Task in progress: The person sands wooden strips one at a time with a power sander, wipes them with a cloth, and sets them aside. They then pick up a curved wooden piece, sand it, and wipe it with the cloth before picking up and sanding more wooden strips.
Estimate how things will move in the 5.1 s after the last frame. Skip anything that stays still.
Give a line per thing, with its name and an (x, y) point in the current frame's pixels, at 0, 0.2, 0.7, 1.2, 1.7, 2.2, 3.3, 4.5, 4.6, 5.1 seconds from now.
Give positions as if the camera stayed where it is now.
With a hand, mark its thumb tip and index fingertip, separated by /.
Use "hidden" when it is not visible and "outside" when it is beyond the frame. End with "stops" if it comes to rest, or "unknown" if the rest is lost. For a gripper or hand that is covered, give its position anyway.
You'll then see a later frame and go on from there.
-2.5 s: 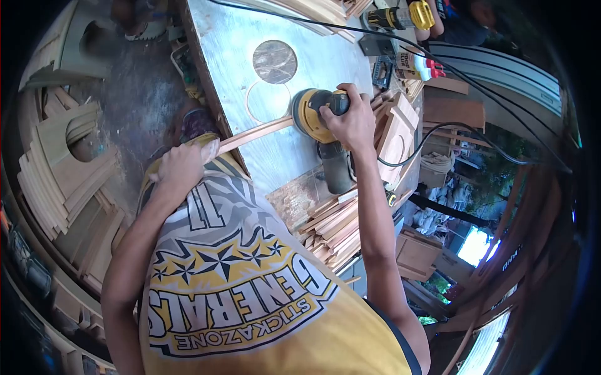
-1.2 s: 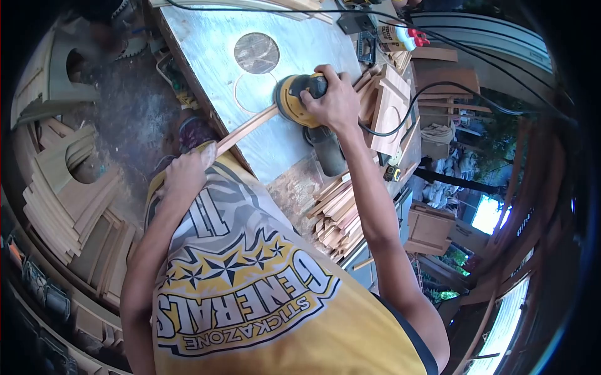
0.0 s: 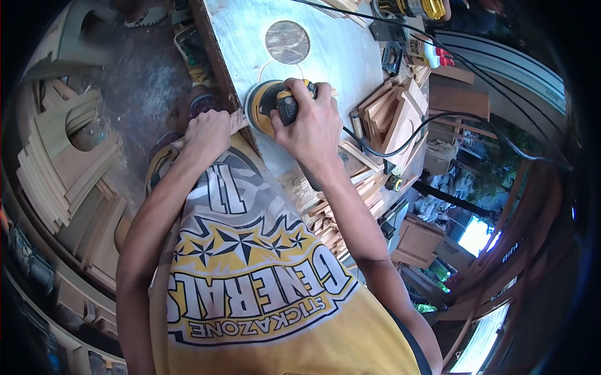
yellow and black orbital sander: (278, 109) (267, 112) (330, 105) (336, 97) (287, 109) (270, 115) (337, 80) (345, 89) stops
narrow wooden strips: (242, 120) (233, 120) (269, 115) (263, 116) (248, 123) (236, 122) (199, 90) outside outside outside
small pale cloth: (233, 121) (228, 122) (213, 136) (205, 143) (229, 128) (230, 124) (118, 151) (87, 68) (159, 50) (263, 43)
left hand: (218, 131)/(219, 126) (218, 131)/(218, 127) (204, 143)/(198, 140) (190, 148)/(188, 143) (215, 137)/(210, 133) (219, 137)/(217, 128) (121, 153)/(112, 153) (79, 46)/(92, 40) (143, 28)/(167, 23) (269, 40)/(277, 37)
right hand: (279, 112)/(287, 85) (269, 121)/(276, 93) (335, 97)/(353, 78) (342, 90)/(361, 68) (293, 112)/(303, 88) (276, 124)/(280, 95) (341, 66)/(365, 54) (327, 63)/(332, 53) (295, 71)/(298, 61) (250, 100)/(254, 87)

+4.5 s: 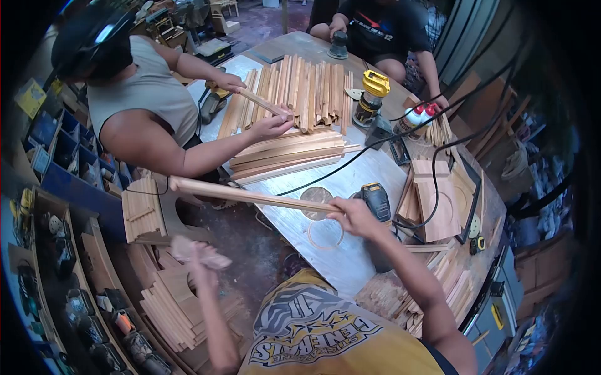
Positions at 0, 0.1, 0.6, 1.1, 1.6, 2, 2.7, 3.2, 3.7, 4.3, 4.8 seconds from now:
yellow and black orbital sander: (374, 206) (374, 206) (374, 206) (374, 206) (374, 206) (367, 213) (326, 254) (339, 223) (338, 238) (351, 239) (357, 233)
narrow wooden strips: (258, 198) (241, 194) (270, 185) (312, 194) (315, 210) (315, 248) (305, 270) (313, 261) (315, 270) (319, 266) (321, 266)
small pale cloth: (200, 253) (238, 243) (285, 226) (301, 238) (293, 254) (291, 276) (295, 280) (294, 286) (295, 288) (296, 285) (293, 289)
left hand: (190, 242)/(196, 237) (223, 235)/(235, 227) (284, 225)/(293, 216) (303, 239)/(309, 237) (301, 262)/(297, 256) (297, 285)/(287, 281) (294, 289)/(289, 287) (293, 294)/(289, 293) stops
right hand: (327, 215)/(329, 204) (309, 233)/(310, 224) (297, 258)/(299, 248) (296, 272)/(303, 261) (330, 240)/(342, 228) (362, 217)/(361, 190) (321, 267)/(309, 246) (327, 225)/(324, 204) (327, 240)/(321, 225) (342, 242)/(339, 225) (347, 234)/(348, 215)

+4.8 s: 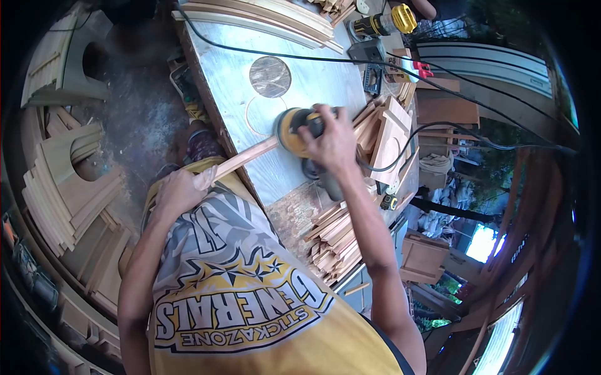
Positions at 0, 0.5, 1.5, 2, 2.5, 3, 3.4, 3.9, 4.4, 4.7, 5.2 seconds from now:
yellow and black orbital sander: (302, 132) (298, 132) (308, 133) (301, 135) (309, 133) (291, 136) (261, 154) (328, 111) (329, 116) (335, 118) (343, 115)
narrow wooden strips: (249, 155) (251, 153) (255, 154) (252, 154) (253, 156) (249, 159) (236, 165) (195, 126) (268, 4) (239, 18) (239, 18)
small pale cloth: (205, 178) (213, 175) (210, 177) (213, 173) (212, 176) (213, 176) (220, 170) (148, 174) (207, 4) outside outside
left hand: (203, 188)/(192, 182) (210, 184)/(199, 180) (210, 186)/(198, 181) (210, 182)/(196, 178) (212, 187)/(197, 181) (210, 186)/(198, 183) (215, 183)/(205, 177) (159, 181)/(142, 181) (206, 15)/outside outside outside
right hand: (303, 129)/(316, 107) (299, 129)/(309, 103) (309, 124)/(320, 102) (304, 129)/(316, 104) (309, 121)/(326, 101) (291, 126)/(306, 104) (263, 156)/(271, 131) (326, 99)/(348, 80) (329, 106)/(345, 90) (335, 113)/(350, 100) (338, 112)/(354, 101)

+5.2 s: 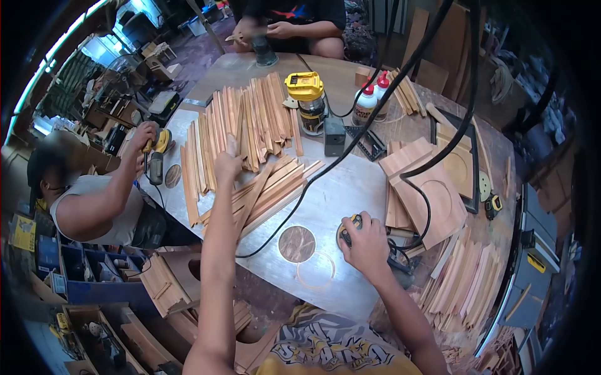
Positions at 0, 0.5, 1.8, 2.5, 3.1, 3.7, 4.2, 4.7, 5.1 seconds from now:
yellow and black orbital sander: (352, 234) (348, 243) (354, 260) (356, 254) (319, 311) (340, 277) (329, 300) (311, 278) (310, 274)
narrow wooden strips: (237, 122) (250, 233) (314, 256) (320, 277) (332, 311) (322, 286) (316, 275) (317, 288) (319, 288)
small pale cloth: (231, 146) (240, 308) (308, 310) (311, 319) (326, 318) (306, 321) (304, 315) (309, 314) (311, 315)
left hand: (239, 155)/(232, 157) (255, 308)/(254, 298) (316, 314)/(311, 310) (320, 324)/(312, 315) (325, 327)/(322, 326) (307, 328)/(304, 327) (307, 319)/(303, 321) (309, 322)/(306, 321) (311, 323)/(308, 321)
right hand: (345, 239)/(346, 220) (336, 243)/(339, 219) (298, 298)/(305, 289) (354, 246)/(355, 215) (324, 316)/(310, 302) (344, 273)/(335, 254) (336, 303)/(323, 287) (317, 274)/(304, 261) (314, 271)/(299, 257)

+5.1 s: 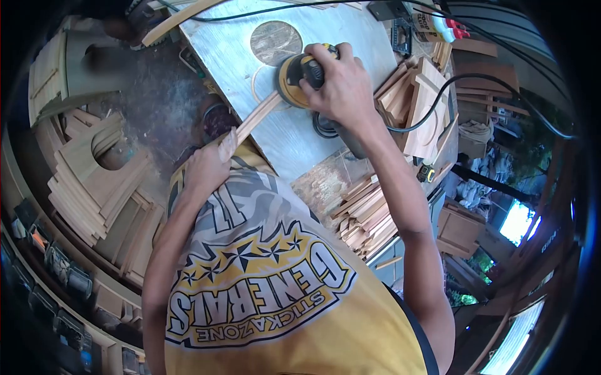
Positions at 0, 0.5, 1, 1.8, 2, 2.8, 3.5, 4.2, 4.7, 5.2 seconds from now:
yellow and black orbital sander: (306, 80) (348, 71) (326, 84) (321, 90) (291, 100) (252, 106) (268, 112) (325, 98) (327, 81) (321, 87)
narrow wooden strips: (260, 113) (273, 109) (268, 117) (270, 117) (259, 126) (244, 132) (250, 135) (254, 129) (211, 77) (247, 81)
small pale cloth: (228, 145) (219, 154) (221, 153) (229, 141) (235, 141) (232, 136) (237, 137) (195, 158) (123, 169) (135, 158)
left hand: (225, 156)/(219, 153) (215, 166)/(212, 159) (216, 164)/(209, 160) (223, 151)/(217, 146) (226, 151)/(220, 146) (217, 145)/(218, 140) (225, 149)/(223, 142) (193, 165)/(187, 164) (133, 170)/(122, 156) (148, 163)/(136, 151)
right hand: (306, 81)/(306, 51) (350, 60)/(365, 33) (328, 75)/(340, 49) (324, 86)/(337, 57) (293, 105)/(300, 73) (261, 114)/(260, 82) (275, 122)/(273, 92) (331, 98)/(343, 71) (326, 75)/(343, 50) (320, 77)/(337, 55)

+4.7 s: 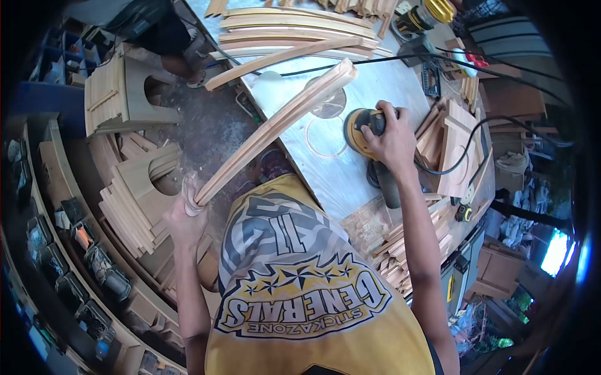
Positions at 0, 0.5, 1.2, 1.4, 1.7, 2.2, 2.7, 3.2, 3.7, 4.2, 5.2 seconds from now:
yellow and black orbital sander: (367, 133) (362, 139) (392, 151) (392, 151) (392, 151) (392, 151) (392, 151) (380, 145) (322, 149) (334, 147) (331, 166)
narrow wooden strips: (272, 127) (303, 133) (291, 104) (251, 32) (223, 65) (255, 66) (303, 107) (318, 152) (307, 170) (314, 172) (306, 178)
small pale cloth: (192, 194) (205, 187) (205, 116) (136, 126) (246, 119) (252, 123) (273, 159) (284, 181) (287, 184) stops
left hand: (201, 196)/(192, 183) (216, 192)/(207, 180) (202, 125)/(192, 112) (134, 115)/(142, 106) (207, 125)/(257, 94) (244, 123)/(262, 112) (282, 163)/(283, 160) (289, 188)/(276, 184) (289, 192)/(279, 188) stops
right hand: (367, 126)/(379, 104) (362, 129)/(374, 108) (343, 104)/(350, 93) (323, 95)/(337, 89) (280, 135)/(282, 115) (281, 154)/(291, 139) (349, 154)/(368, 136) (385, 144)/(403, 110) (336, 159)/(338, 122) (341, 145)/(346, 119) (335, 167)/(335, 141)

